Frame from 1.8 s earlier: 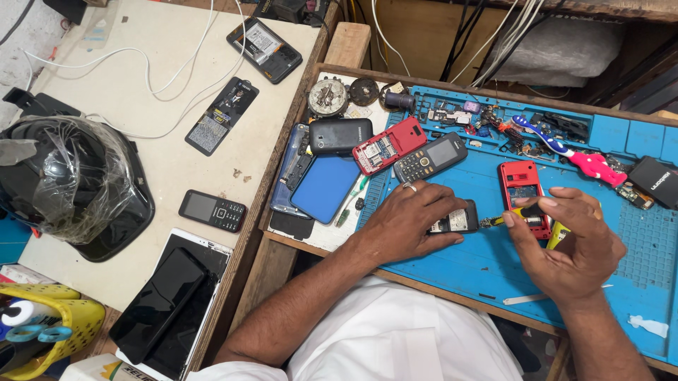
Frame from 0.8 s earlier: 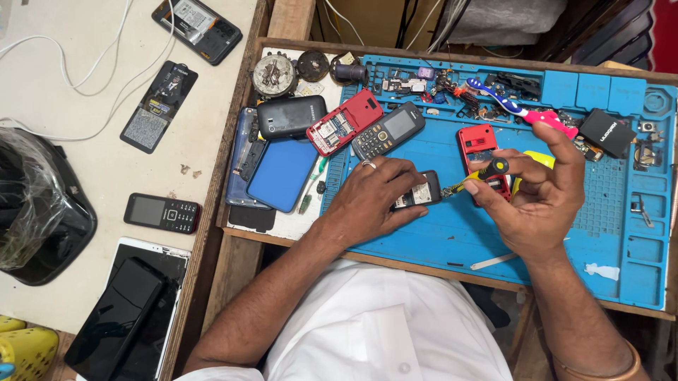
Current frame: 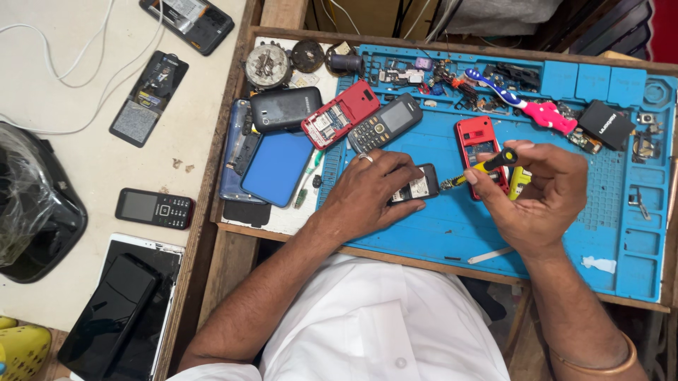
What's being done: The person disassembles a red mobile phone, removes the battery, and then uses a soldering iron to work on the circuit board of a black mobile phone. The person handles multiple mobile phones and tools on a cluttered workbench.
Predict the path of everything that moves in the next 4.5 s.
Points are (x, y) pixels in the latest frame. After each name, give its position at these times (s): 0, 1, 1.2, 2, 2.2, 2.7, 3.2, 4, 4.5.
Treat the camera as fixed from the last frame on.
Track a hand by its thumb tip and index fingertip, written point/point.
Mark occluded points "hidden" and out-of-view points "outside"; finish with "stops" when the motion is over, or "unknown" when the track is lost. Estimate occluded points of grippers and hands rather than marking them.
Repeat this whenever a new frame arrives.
yellow and black screwdriver: (479, 170) (478, 170) (478, 170) (469, 178) stops
right hand: (476, 175)/(527, 155) (477, 171)/(515, 156) (475, 173)/(513, 154) (462, 187)/(493, 168) (459, 184)/(497, 166) (464, 182)/(501, 165) (465, 184)/(501, 166) (458, 182)/(504, 162) (460, 184)/(488, 158)

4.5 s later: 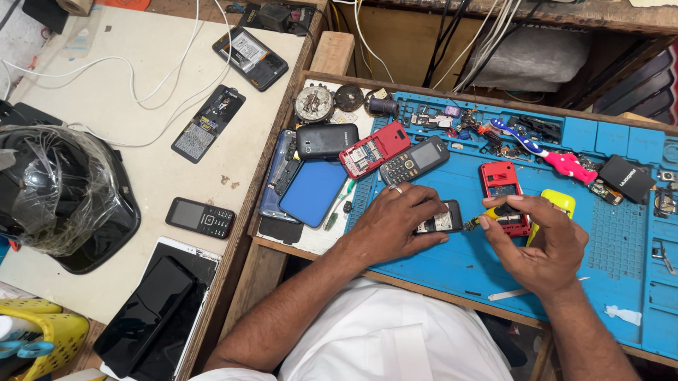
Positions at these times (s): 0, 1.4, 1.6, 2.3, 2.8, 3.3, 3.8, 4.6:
right hand: (484, 220)/(512, 197) (477, 224)/(504, 200) (472, 223)/(510, 201) (483, 217)/(508, 196) (479, 217)/(514, 195) (469, 226)/(512, 199) (474, 220)/(505, 199) (480, 222)/(506, 200)

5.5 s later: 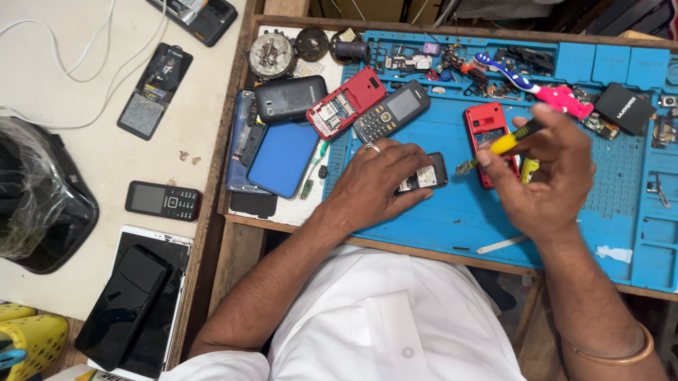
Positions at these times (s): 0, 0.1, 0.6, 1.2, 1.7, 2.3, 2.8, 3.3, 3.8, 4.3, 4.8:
yellow and black screwdriver: (503, 144) (511, 140) (489, 147) (476, 158) (479, 153) (479, 159) (477, 161) (474, 159) (478, 161) (479, 154) (475, 159)
right hand: (486, 152)/(536, 113) (493, 146)/(548, 107) (472, 156)/(516, 118) (463, 171)/(488, 133) (466, 163)/(496, 124) (470, 163)/(500, 134) (466, 167)/(500, 145) (473, 163)/(500, 131) (467, 164)/(507, 141) (467, 162)/(498, 134) (463, 166)/(506, 141)

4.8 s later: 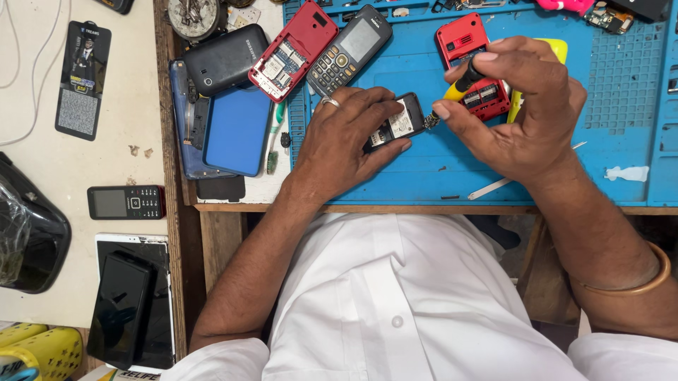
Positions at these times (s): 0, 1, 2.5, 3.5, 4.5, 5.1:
yellow and black screwdriver: (454, 93) (460, 92) (475, 78) (466, 79) (467, 69) (454, 79)
small black phone with open back: (391, 123) (391, 122) (389, 114) (357, 105) (386, 127) (386, 126)
left hand: (406, 146)/(398, 106) (407, 147)/(400, 106) (400, 131)/(398, 98) (370, 115)/(351, 59) (404, 151)/(389, 104) (406, 151)/(393, 105)
right hand: (442, 102)/(492, 62) (447, 100)/(493, 61) (471, 73)/(498, 42) (469, 81)/(494, 45) (459, 85)/(499, 36) (443, 91)/(483, 39)

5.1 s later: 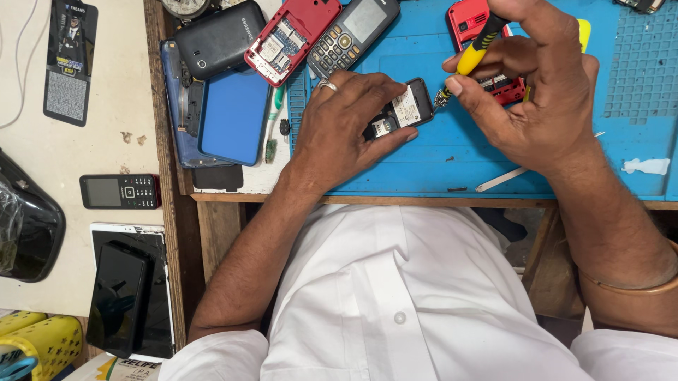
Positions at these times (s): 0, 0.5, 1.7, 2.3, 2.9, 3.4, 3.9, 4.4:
yellow and black screwdriver: (470, 58) (459, 81) (471, 77) (478, 76) (472, 76) (474, 74) (468, 79) (465, 81)
right hand: (458, 73)/(506, 12) (437, 98)/(484, 45) (457, 89)/(514, 43) (460, 91)/(511, 47) (455, 90)/(509, 46) (466, 85)/(510, 45) (449, 93)/(502, 53) (448, 101)/(494, 52)

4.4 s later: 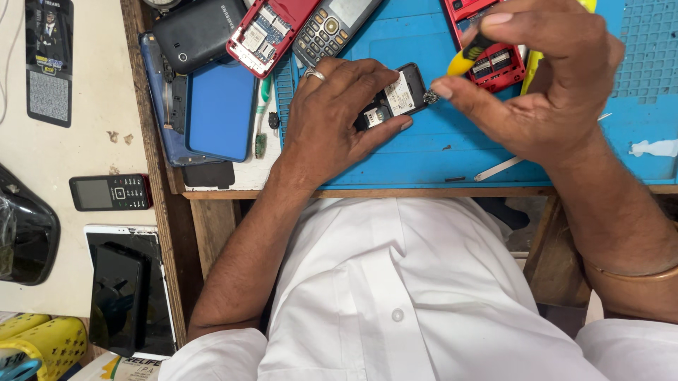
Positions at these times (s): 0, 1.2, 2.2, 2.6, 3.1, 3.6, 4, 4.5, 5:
yellow and black screwdriver: (460, 65) (449, 77) (450, 71) (447, 70) (446, 73) (453, 63) (454, 61) (456, 61) (446, 70)
small black phone with open back: (388, 99) (385, 100) (390, 85) (386, 84) stops
left hand: (407, 125)/(391, 76) (446, 109)/(452, 68) (467, 94)/(455, 62) (462, 92)/(451, 58) (459, 99)/(448, 62) (454, 96)/(452, 57) (456, 90)/(450, 51) (459, 91)/(457, 54) (460, 93)/(452, 62)
right hand: (441, 87)/(491, 31) (471, 81)/(475, 54) (476, 76)/(475, 43) (478, 73)/(474, 41) (478, 79)/(478, 47) (477, 69)/(479, 32) (481, 66)/(482, 24) (487, 64)/(489, 23) (479, 77)/(477, 44)

